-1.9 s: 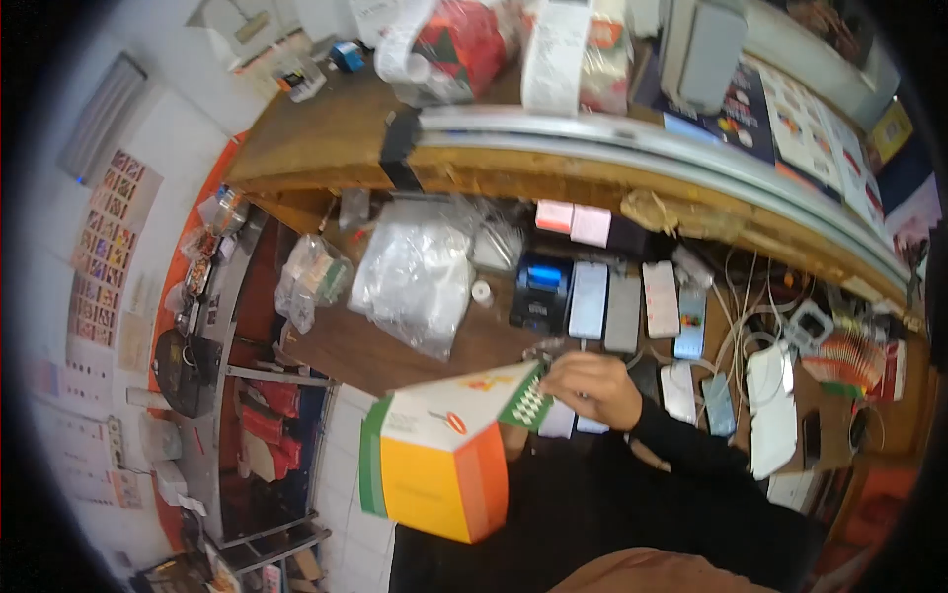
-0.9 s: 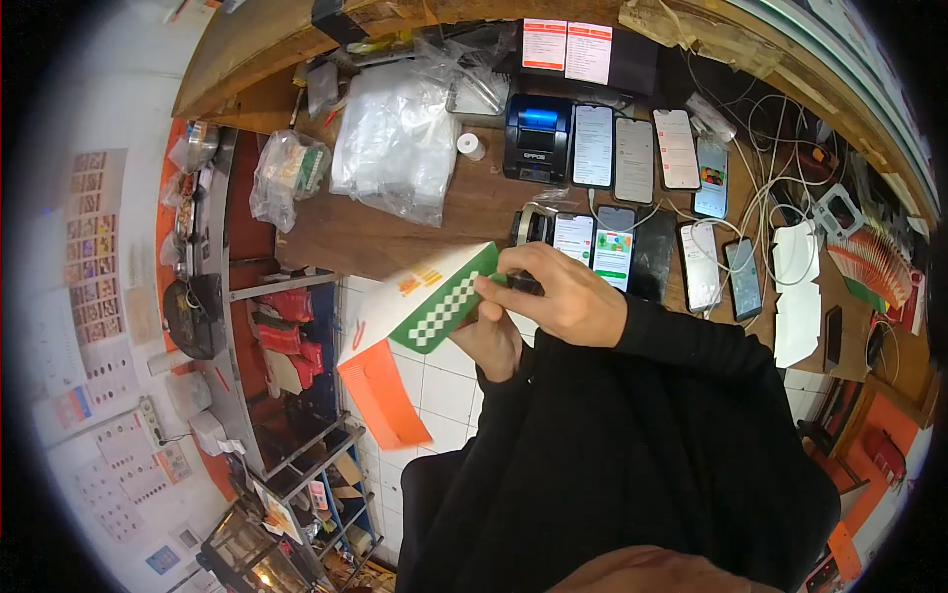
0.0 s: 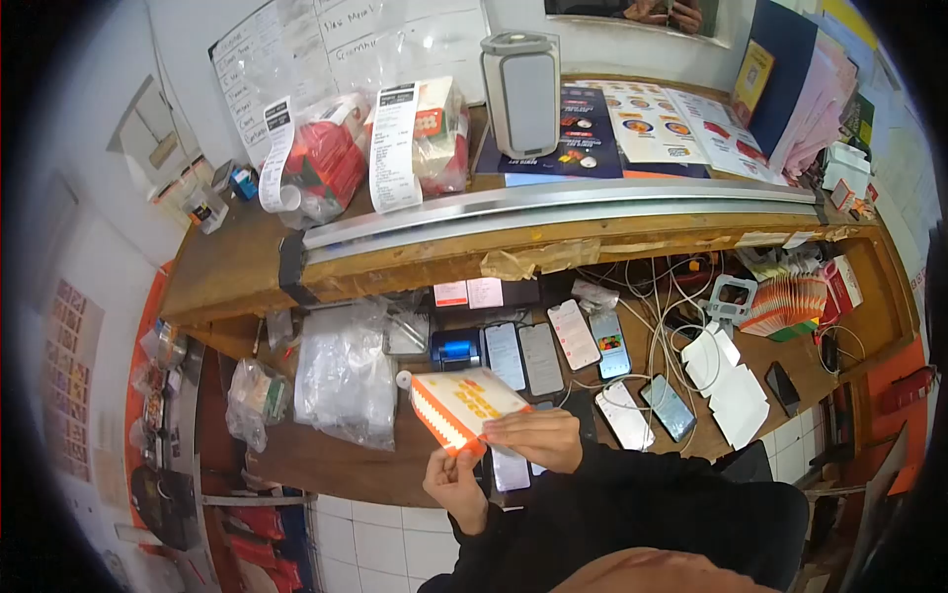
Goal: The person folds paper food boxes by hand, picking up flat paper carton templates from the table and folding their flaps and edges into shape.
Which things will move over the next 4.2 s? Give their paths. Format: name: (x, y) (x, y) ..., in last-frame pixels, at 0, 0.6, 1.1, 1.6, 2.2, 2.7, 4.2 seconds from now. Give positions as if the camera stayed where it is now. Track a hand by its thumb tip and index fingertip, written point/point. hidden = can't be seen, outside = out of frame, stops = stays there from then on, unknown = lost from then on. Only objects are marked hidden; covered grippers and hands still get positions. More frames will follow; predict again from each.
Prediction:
orange, green and yellow paper food box: (465, 406) (472, 416) (538, 379) (517, 368) (511, 377) (511, 392) (498, 417)
left hand: (465, 450)/(452, 437) (462, 448)/(459, 446) (502, 406)/(487, 396) (506, 368)/(499, 366) (503, 373)/(496, 372) (504, 382)/(497, 382) (518, 414)/(498, 401)
right hand: (503, 440)/(494, 432) (509, 442)/(500, 441) (524, 401)/(510, 399) (512, 365)/(512, 357) (511, 371)/(507, 364) (511, 384)/(510, 373) (528, 405)/(525, 396)

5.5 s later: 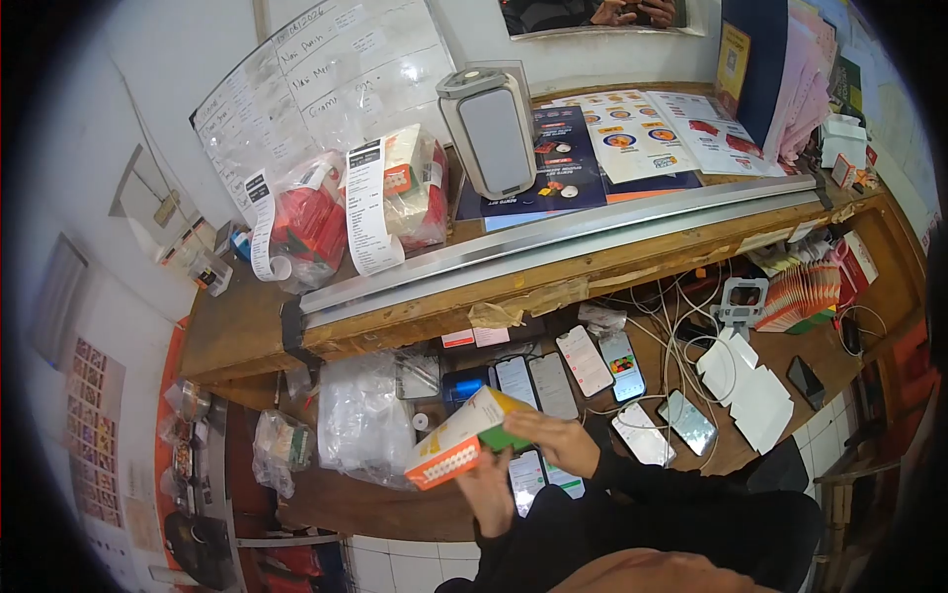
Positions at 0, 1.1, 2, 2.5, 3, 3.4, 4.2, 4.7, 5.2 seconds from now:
orange, green and yellow paper food box: (471, 437) (468, 485) (482, 444) (477, 504) (470, 506) (455, 480) (429, 470) (390, 581) outside
left hand: (472, 451)/(453, 433) (470, 465)/(449, 447) (538, 469)/(533, 446) (489, 467)/(474, 457) (494, 472)/(479, 462) (485, 458)/(475, 449) (446, 474)/(446, 468) (483, 533)/(458, 525) (545, 550)/(512, 552)
right hand: (536, 436)/(511, 421) (525, 454)/(521, 448) (535, 424)/(521, 405) (528, 467)/(520, 460) (534, 463)/(534, 462) (519, 458)/(503, 455) (158, 472)/(240, 502) unknown

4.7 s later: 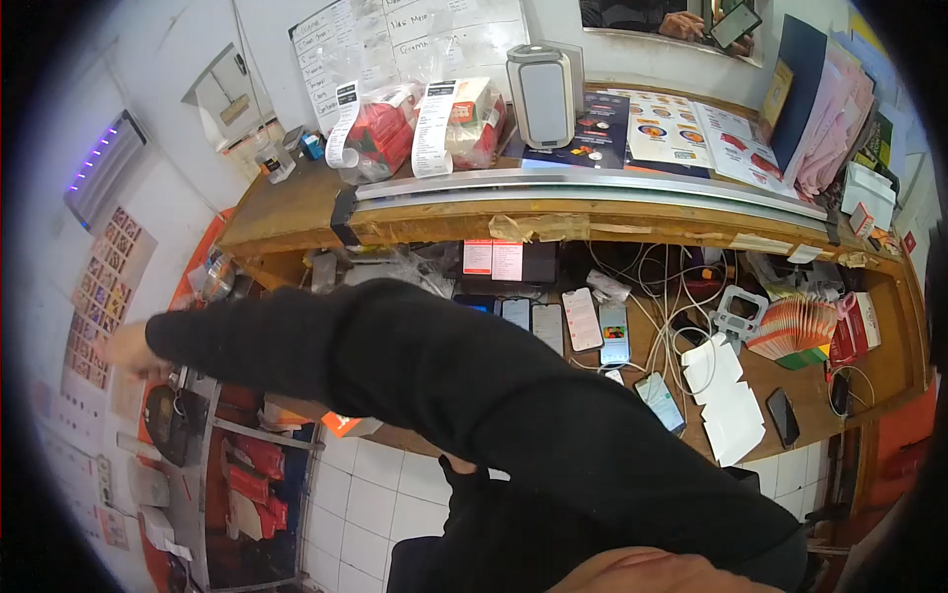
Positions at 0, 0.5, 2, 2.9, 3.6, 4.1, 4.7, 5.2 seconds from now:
orange, green and yellow paper food box: (350, 424) (382, 454) (684, 412) (712, 363) (839, 333) (813, 332) (805, 327) (815, 337)
left hand: (446, 400)/(427, 392) (492, 428)/(464, 420) (647, 359)/(635, 367) (672, 366)/(673, 350) (890, 416)/(886, 400) (876, 358)/(879, 337) (764, 338)/(762, 336) (656, 423)/(651, 421)
right hand: (95, 343)/(134, 379) (81, 218)/(92, 295) (685, 336)/(681, 344) (720, 430)/(671, 385) (834, 361)/(850, 324) (792, 357)/(801, 321) (771, 351)/(788, 300) (774, 382)/(803, 354)

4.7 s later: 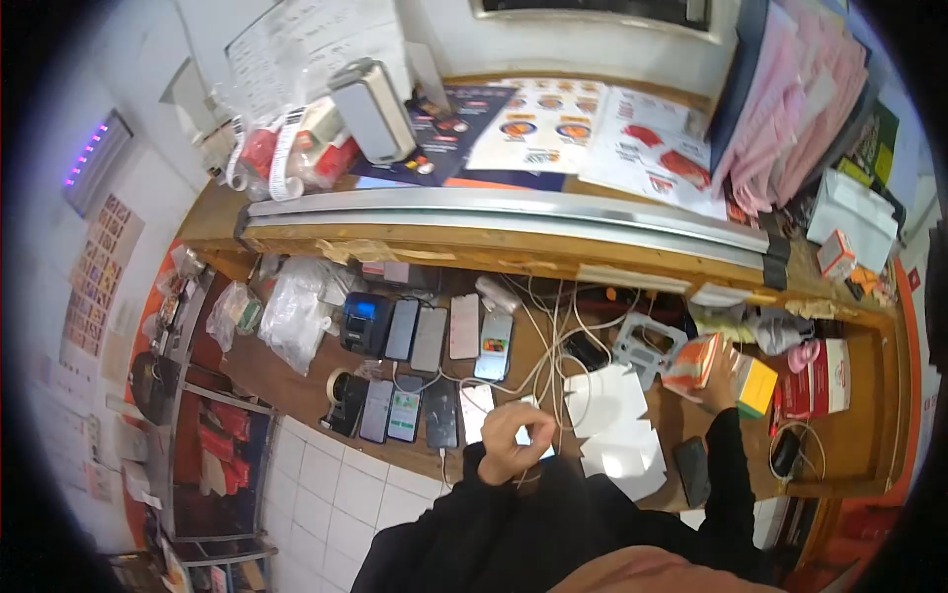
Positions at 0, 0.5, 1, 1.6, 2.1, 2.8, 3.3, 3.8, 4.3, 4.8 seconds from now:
orange, green and yellow paper food box: (736, 377) (719, 425) stops
orange, green and yellow paper food box: (615, 428) (615, 428) (615, 428) (611, 432) (613, 437) (619, 445) (611, 557) (605, 565) (583, 579) (584, 564)
left hand: (555, 419)/(547, 416) (411, 463)/(410, 460) (486, 481)/(483, 480) (607, 500)/(604, 494) (590, 488)/(590, 486) (619, 511)/(618, 506) (626, 581)/(626, 588) (610, 580)/(600, 579) (600, 582)/(586, 582) (600, 577)/(595, 576)
right hand: (685, 397)/(718, 340) (675, 437)/(718, 414) (636, 505)/(619, 476) (631, 478)/(630, 475) (637, 486)/(630, 479) (657, 481)/(650, 474) (650, 578)/(654, 577) (603, 580)/(602, 575) (614, 577)/(607, 580) (612, 566)/(606, 564)

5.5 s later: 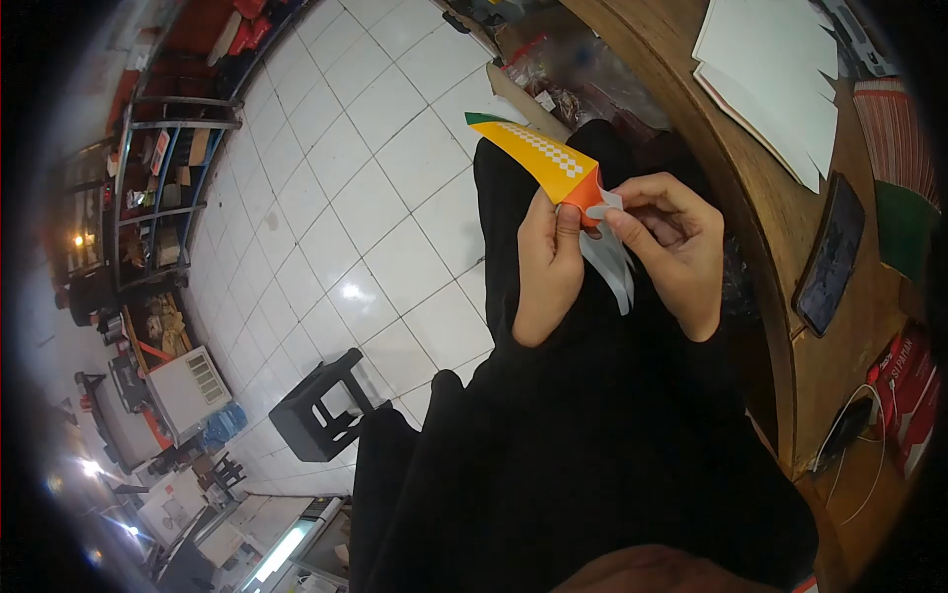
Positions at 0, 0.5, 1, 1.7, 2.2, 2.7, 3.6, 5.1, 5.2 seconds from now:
orange, green and yellow paper food box: (560, 185) (529, 199) (545, 176) (522, 189) (504, 199) (551, 118) (466, 291) (573, 229) (572, 208)
left hand: (577, 198)/(585, 178) (590, 230)/(560, 189) (640, 238)/(633, 173) (595, 206)/(582, 182) (582, 205)/(563, 182) (615, 276)/(599, 219) (561, 223)/(545, 201) (555, 211)/(555, 208) (558, 209)/(558, 206)
right hand: (618, 211)/(614, 195) (605, 232)/(601, 210) (655, 183)/(657, 126) (626, 205)/(629, 189) (585, 227)/(577, 198) (628, 189)/(622, 169) (606, 221)/(604, 206) (613, 214)/(620, 201) (618, 212)/(621, 197)

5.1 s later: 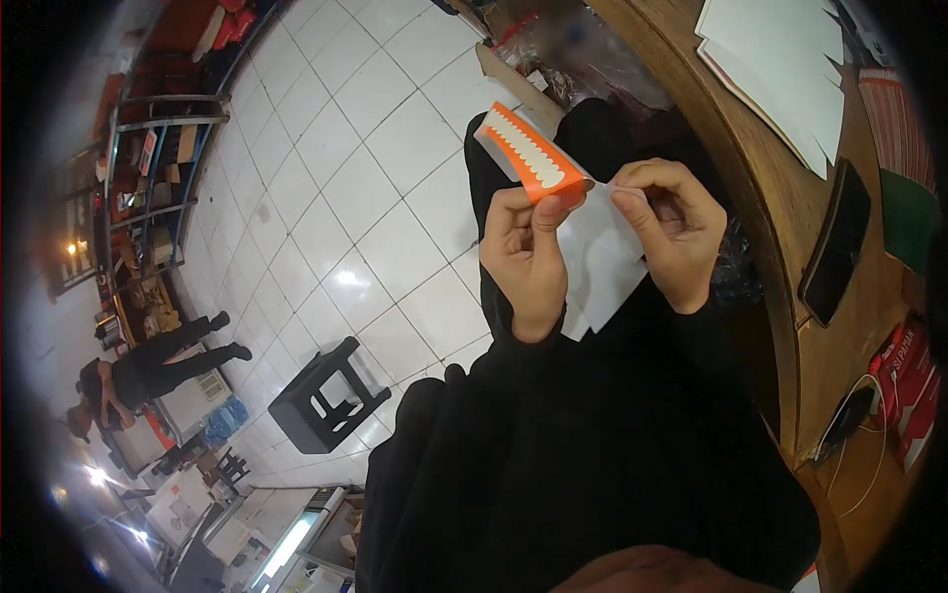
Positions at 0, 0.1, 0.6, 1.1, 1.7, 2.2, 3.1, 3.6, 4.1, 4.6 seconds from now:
orange, green and yellow paper food box: (570, 215) (569, 193) (607, 221) (612, 238) (603, 237) (607, 228) (555, 169) (551, 174) (555, 159) (509, 170)
left hand: (551, 196)/(551, 193) (554, 194)/(554, 191) (568, 180)/(550, 167) (588, 190)/(578, 186) (595, 187)/(583, 186) (602, 191)/(590, 187) (585, 184)/(585, 175) (591, 202)/(575, 177) (592, 222)/(579, 186) (526, 193)/(498, 165)
right hand: (613, 198)/(621, 184) (619, 196)/(622, 179) (633, 181)/(640, 168) (612, 193)/(614, 178) (609, 190)/(618, 183) (613, 191)/(622, 187) (621, 208)/(620, 189) (613, 199)/(614, 181) (587, 203)/(596, 183) (617, 198)/(600, 176)

